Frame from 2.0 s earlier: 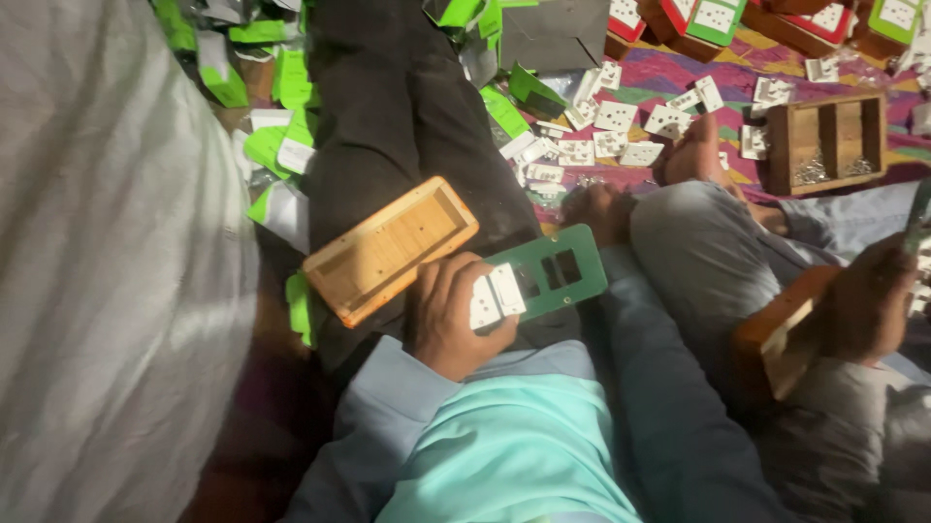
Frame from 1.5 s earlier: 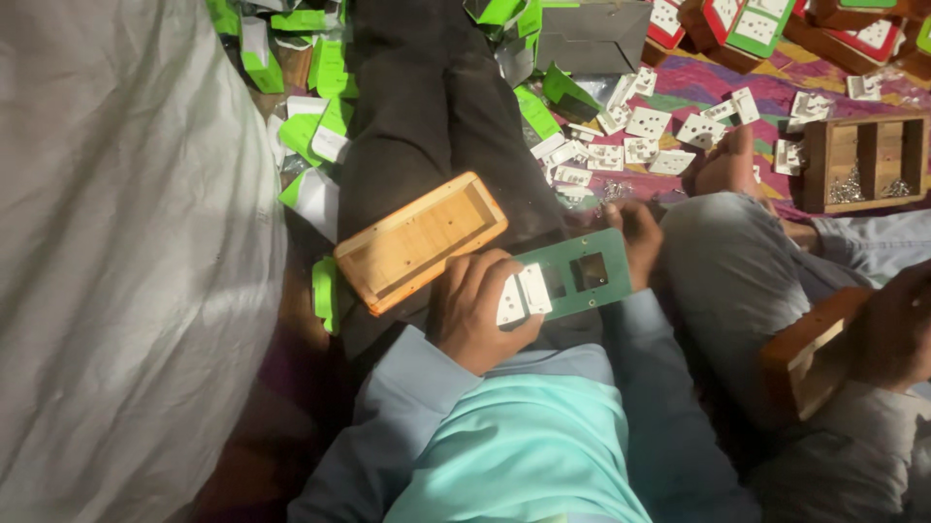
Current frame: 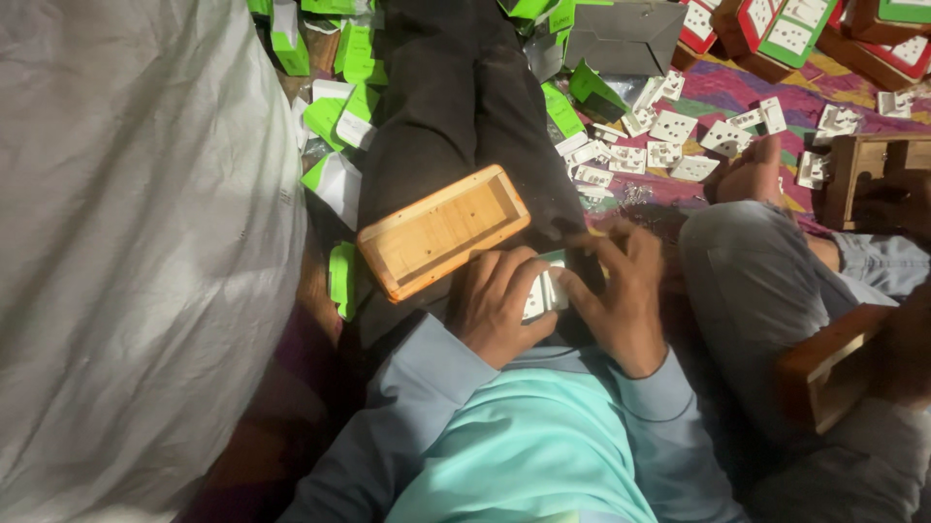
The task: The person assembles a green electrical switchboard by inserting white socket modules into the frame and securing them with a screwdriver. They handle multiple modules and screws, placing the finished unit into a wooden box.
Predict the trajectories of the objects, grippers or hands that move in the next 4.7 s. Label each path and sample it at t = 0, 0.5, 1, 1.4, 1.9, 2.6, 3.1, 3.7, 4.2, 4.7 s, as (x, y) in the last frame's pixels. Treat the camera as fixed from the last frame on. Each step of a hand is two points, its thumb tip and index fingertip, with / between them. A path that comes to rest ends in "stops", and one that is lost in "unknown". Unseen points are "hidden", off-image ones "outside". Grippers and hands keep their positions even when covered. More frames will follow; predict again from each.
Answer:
green switchboard plate with white modules: (559, 280) (581, 286) (564, 249) (564, 252) (565, 254) (556, 243) (542, 250) (553, 249) (560, 258) (562, 254)
left hand: (551, 311)/(549, 265) (546, 325)/(560, 272) (525, 298)/(565, 265) (520, 270)/(571, 268) (524, 277)/(568, 273) (509, 258)/(561, 261) (491, 260)/(549, 251) (533, 306)/(547, 251) (544, 304)/(554, 258) (547, 298)/(554, 251)
right hand: (568, 277)/(578, 244) (638, 308)/(642, 301) (618, 311)/(623, 308) (613, 304)/(612, 301) (581, 284)/(578, 280) (590, 309)/(584, 277) (578, 315)/(549, 273) (622, 247)/(629, 223) (614, 186)/(609, 193) (619, 223)/(623, 217)

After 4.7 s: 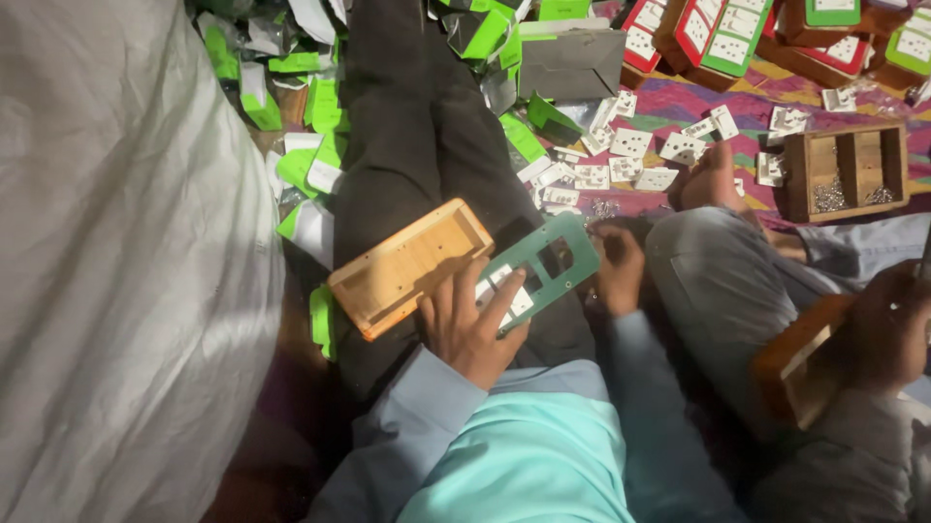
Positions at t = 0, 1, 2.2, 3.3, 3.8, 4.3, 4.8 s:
green switchboard plate with white modules: (529, 276) (521, 273) (493, 263) (543, 276) stops
left hand: (522, 320)/(521, 274) (514, 321)/(520, 292) (462, 280)/(468, 264) (517, 305)/(528, 282) stops
right hand: (591, 239)/(594, 232) (527, 330)/(524, 311) (827, 286)/(831, 281) (539, 298)/(540, 285) (551, 300)/(552, 283) (539, 312)/(550, 285) (535, 322)/(553, 282)

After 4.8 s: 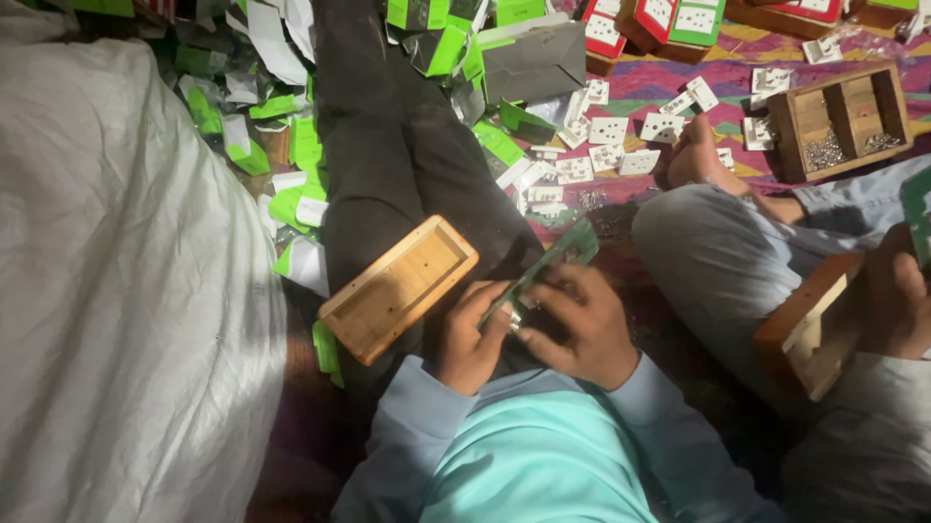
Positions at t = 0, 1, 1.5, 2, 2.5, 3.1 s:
green switchboard plate with white modules: (537, 278) (534, 276) (533, 276) (524, 267) (487, 274) (497, 291)
left hand: (506, 307)/(513, 286) (500, 309)/(507, 289) (504, 313)/(510, 289) (480, 307)/(489, 284) (452, 287)/(453, 268) (493, 314)/(487, 301)
right hand: (528, 325)/(539, 283) (525, 321)/(536, 290) (516, 318)/(520, 298) (515, 307)/(521, 293) (568, 255)/(564, 254) outside

